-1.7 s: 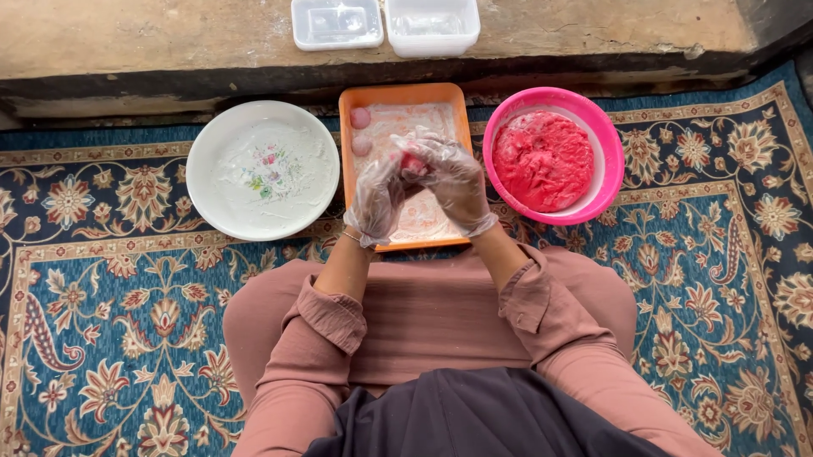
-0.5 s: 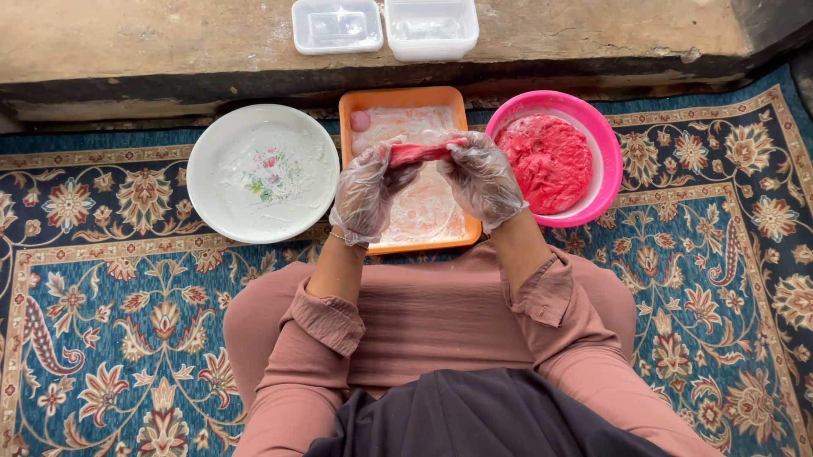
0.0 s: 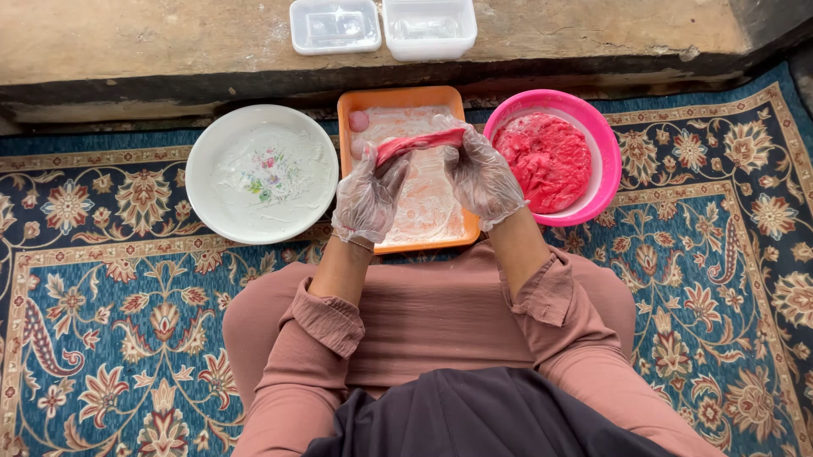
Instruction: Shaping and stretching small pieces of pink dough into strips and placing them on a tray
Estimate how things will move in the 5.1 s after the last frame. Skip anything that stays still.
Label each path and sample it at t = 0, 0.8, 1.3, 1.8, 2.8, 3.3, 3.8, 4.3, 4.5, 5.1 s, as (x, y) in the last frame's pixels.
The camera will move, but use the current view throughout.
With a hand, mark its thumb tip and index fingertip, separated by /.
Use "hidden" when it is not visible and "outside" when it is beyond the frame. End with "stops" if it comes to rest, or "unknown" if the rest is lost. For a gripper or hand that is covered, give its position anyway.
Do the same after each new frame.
small piece of pink dough: (420, 142) (380, 142) (420, 158) (413, 151) (414, 141) (389, 147) (416, 160) (414, 156) (413, 156) (415, 150)
left hand: (369, 145)/(385, 146) (385, 143)/(373, 128) (414, 157)/(408, 140) (397, 147)/(396, 137) (366, 149)/(376, 146) (411, 152)/(393, 133) (424, 165)/(421, 155) (390, 147)/(404, 155) (388, 141)/(400, 152) (368, 144)/(385, 146)
right hand: (463, 129)/(458, 125) (411, 161)/(406, 118) (417, 157)/(432, 135) (446, 139)/(447, 128) (459, 134)/(451, 129) (431, 161)/(404, 136) (410, 168)/(425, 136) (431, 153)/(437, 140) (430, 149)/(436, 137) (461, 127)/(445, 130)

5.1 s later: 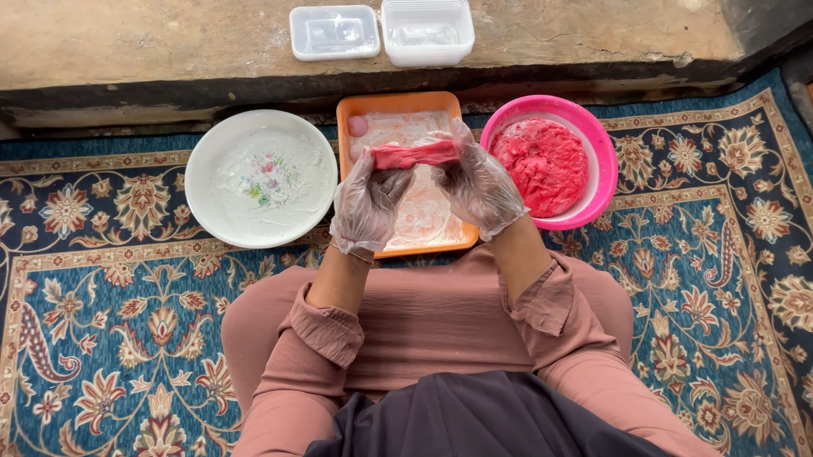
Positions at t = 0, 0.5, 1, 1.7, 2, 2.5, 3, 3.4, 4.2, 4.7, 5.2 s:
small piece of pink dough: (414, 155) (404, 144) (392, 152) (414, 162) (413, 159) (422, 159) (402, 141) (390, 151) (425, 174) (426, 173) (425, 167)
left hand: (367, 149)/(384, 151) (411, 162)/(411, 135) (389, 147)/(393, 143) (408, 162)/(410, 156) (396, 158)/(399, 149) (387, 154)/(393, 149) (386, 157)/(390, 147) (397, 149)/(386, 141) (433, 188)/(422, 168) (414, 175)/(404, 161) (394, 161)/(386, 156)
right hand: (459, 133)/(443, 135) (463, 158)/(414, 137) (419, 160)/(436, 110) (434, 170)/(441, 155) (451, 185)/(457, 148) (464, 155)/(467, 145) (463, 128)/(438, 115) (444, 164)/(425, 131) (421, 186)/(435, 168) (443, 180)/(453, 164) (462, 169)/(466, 158)

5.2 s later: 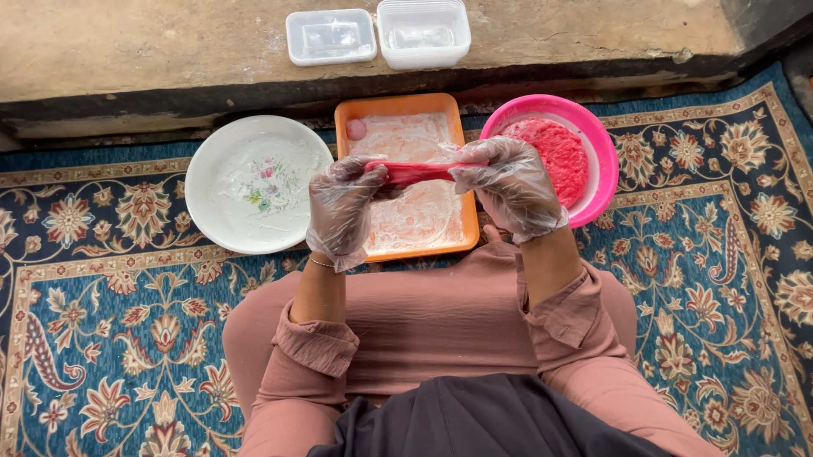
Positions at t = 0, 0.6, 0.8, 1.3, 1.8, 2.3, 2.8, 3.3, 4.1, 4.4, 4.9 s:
small piece of pink dough: (420, 171) (401, 147) (412, 146) (392, 164) (422, 170) (417, 163) (419, 147) (399, 172) (409, 176) (415, 174) (414, 164)
left hand: (389, 166)/(381, 161) (385, 152)/(386, 146) (418, 170)/(403, 149) (401, 161)/(389, 146) (418, 170)/(409, 159) (398, 162)/(396, 156) (388, 153)/(395, 139) (420, 173)/(401, 160) (425, 177)/(413, 170) (404, 168)/(401, 165) (379, 154)/(383, 160)
right hand: (458, 172)/(462, 161) (475, 124)/(452, 127) (460, 146)/(425, 121) (413, 174)/(432, 116) (420, 173)/(431, 150) (441, 157)/(446, 140) (461, 130)/(445, 126) (432, 150)/(408, 155) (419, 191)/(422, 171) (433, 177)/(439, 161) (451, 161)/(453, 150)

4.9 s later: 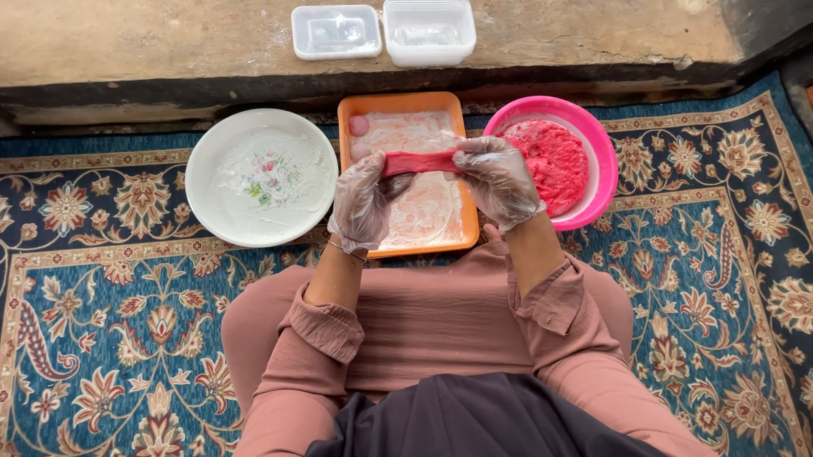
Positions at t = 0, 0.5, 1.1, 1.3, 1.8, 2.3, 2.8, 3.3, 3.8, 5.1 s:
small piece of pink dough: (419, 161) (412, 143) (404, 161) (411, 168) (415, 176) (418, 172) (429, 171) (412, 139) (403, 159) (419, 165)
left hand: (384, 149)/(388, 156) (410, 158)/(404, 129) (390, 154)/(398, 141) (416, 160)/(417, 148) (418, 175)/(412, 169) (398, 166)/(391, 160) (387, 159)/(386, 162) (436, 171)/(407, 123) (402, 163)/(387, 136) (382, 162)/(382, 151)
right hand: (456, 159)/(458, 148) (476, 129)/(438, 116) (434, 159)/(443, 119) (402, 185)/(402, 160) (421, 190)/(425, 168) (458, 184)/(453, 159) (479, 166)/(481, 160) (487, 132)/(439, 113) (429, 164)/(440, 117) (466, 166)/(462, 147)

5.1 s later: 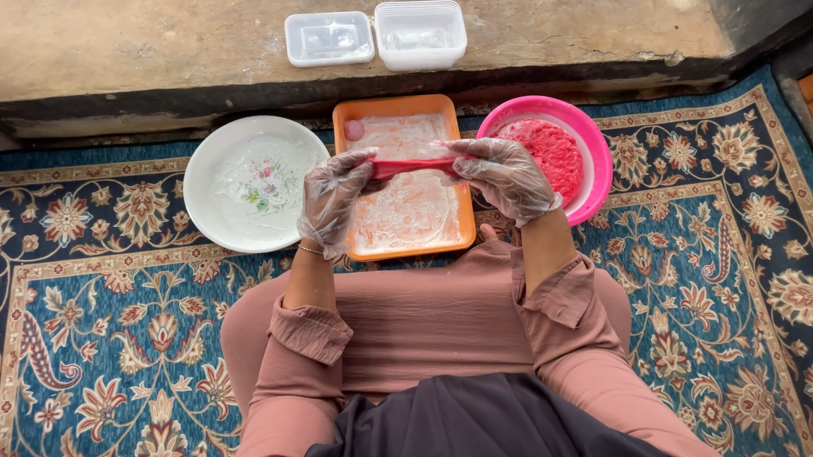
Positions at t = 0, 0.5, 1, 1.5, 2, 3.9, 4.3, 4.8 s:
small piece of pink dough: (412, 165) (397, 145) (389, 153) (400, 172) (410, 170) (386, 156) (406, 167) (414, 167)
left hand: (374, 163)/(374, 153) (387, 155)/(387, 137) (386, 158)/(383, 145) (418, 174)/(402, 157) (404, 170)/(394, 164) (380, 153)/(379, 143) (412, 168)/(404, 160) (394, 164)/(386, 154)
right hand: (457, 165)/(453, 146) (450, 138)/(433, 130) (449, 145)/(408, 136) (401, 193)/(409, 162) (418, 183)/(426, 166) (454, 148)/(415, 140) (410, 183)/(417, 147) (443, 176)/(447, 151)

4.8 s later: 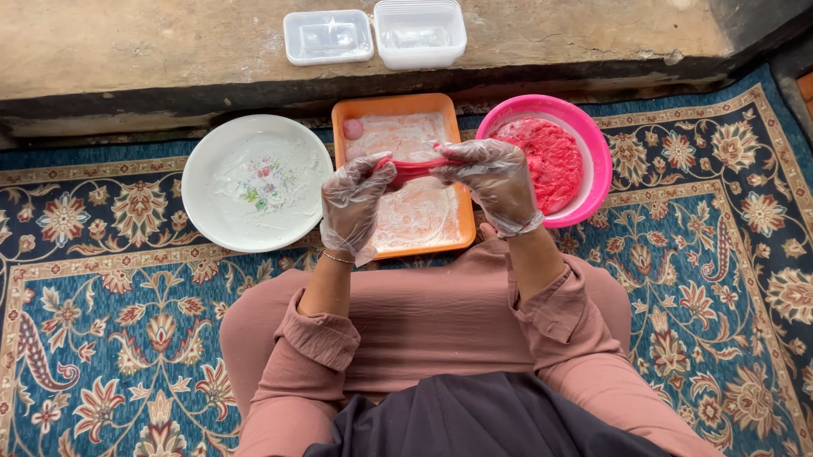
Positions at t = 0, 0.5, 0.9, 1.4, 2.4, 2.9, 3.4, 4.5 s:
small piece of pink dough: (413, 168) (417, 160) (410, 141) (381, 158) (405, 173) (409, 170) (416, 165) (385, 157)
left hand: (393, 164)/(385, 155) (379, 154)/(385, 151) (360, 148)/(370, 147) (403, 159)/(388, 145) (413, 178)/(404, 170) (397, 164)/(390, 161) (387, 160)/(382, 162) (384, 156)/(381, 143)
right hand: (442, 176)/(446, 151) (449, 152)/(447, 136) (460, 134)/(453, 123) (430, 172)/(405, 146) (412, 192)/(413, 170) (431, 181)/(439, 163) (450, 166)/(456, 152) (414, 161)/(412, 140)

